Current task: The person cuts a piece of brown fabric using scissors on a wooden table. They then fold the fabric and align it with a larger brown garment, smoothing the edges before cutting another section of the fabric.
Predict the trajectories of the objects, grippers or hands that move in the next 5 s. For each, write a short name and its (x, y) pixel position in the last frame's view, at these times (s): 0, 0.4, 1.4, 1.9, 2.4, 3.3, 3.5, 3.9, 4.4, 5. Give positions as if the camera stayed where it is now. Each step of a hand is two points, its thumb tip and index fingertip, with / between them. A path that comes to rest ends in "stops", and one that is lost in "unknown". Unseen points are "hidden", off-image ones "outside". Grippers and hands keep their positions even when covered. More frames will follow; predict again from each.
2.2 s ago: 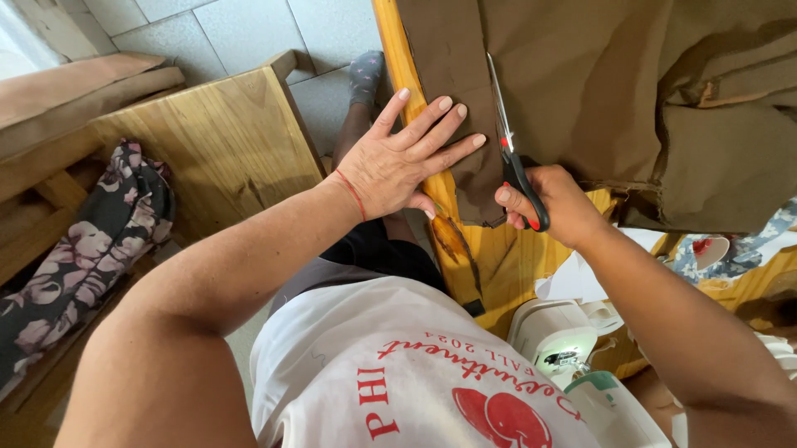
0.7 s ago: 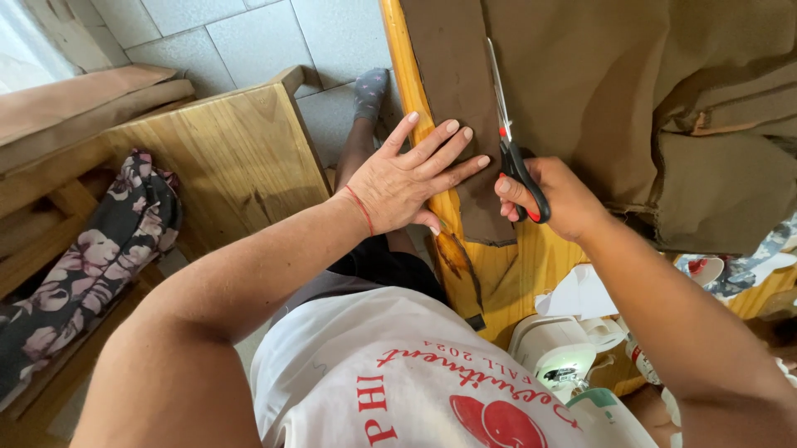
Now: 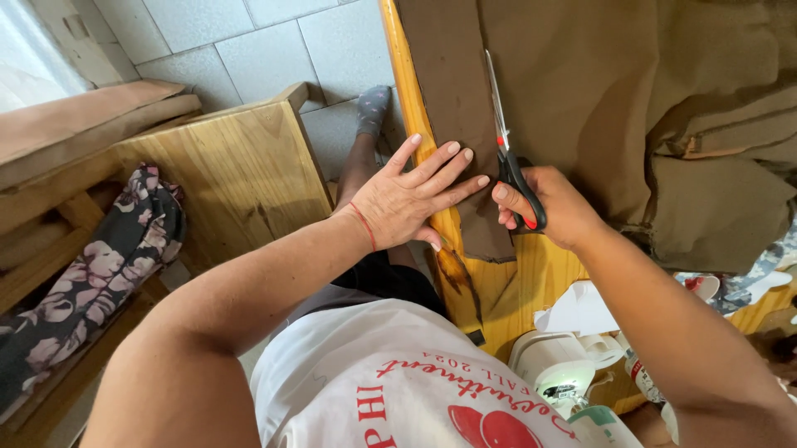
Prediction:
black and red scissors: (504, 148) (503, 139) (502, 115) (500, 105) (500, 100) (499, 77) (498, 76) (498, 65) (494, 53) (493, 47)
right hand: (492, 186)/(501, 207) (489, 178)/(499, 199) (488, 157)/(499, 182) (487, 147)/(497, 174) (486, 141)/(500, 170) (486, 121)/(500, 150) (487, 121)/(503, 150) (486, 111)/(503, 140) (482, 98)/(497, 131) (476, 97)/(500, 126)

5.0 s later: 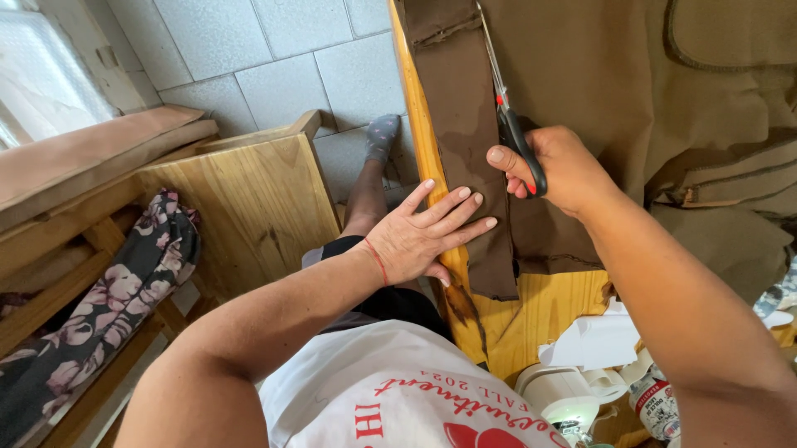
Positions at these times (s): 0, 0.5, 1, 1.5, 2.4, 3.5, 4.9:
black and red scissors: (503, 105) (499, 91) (499, 78) (497, 72) (494, 44) (490, 14) hidden
right hand: (487, 149)/(509, 175) (485, 134)/(504, 162) (485, 120)/(502, 153) (483, 116)/(500, 149) (480, 84)/(503, 125) (477, 61)/(503, 102) outside

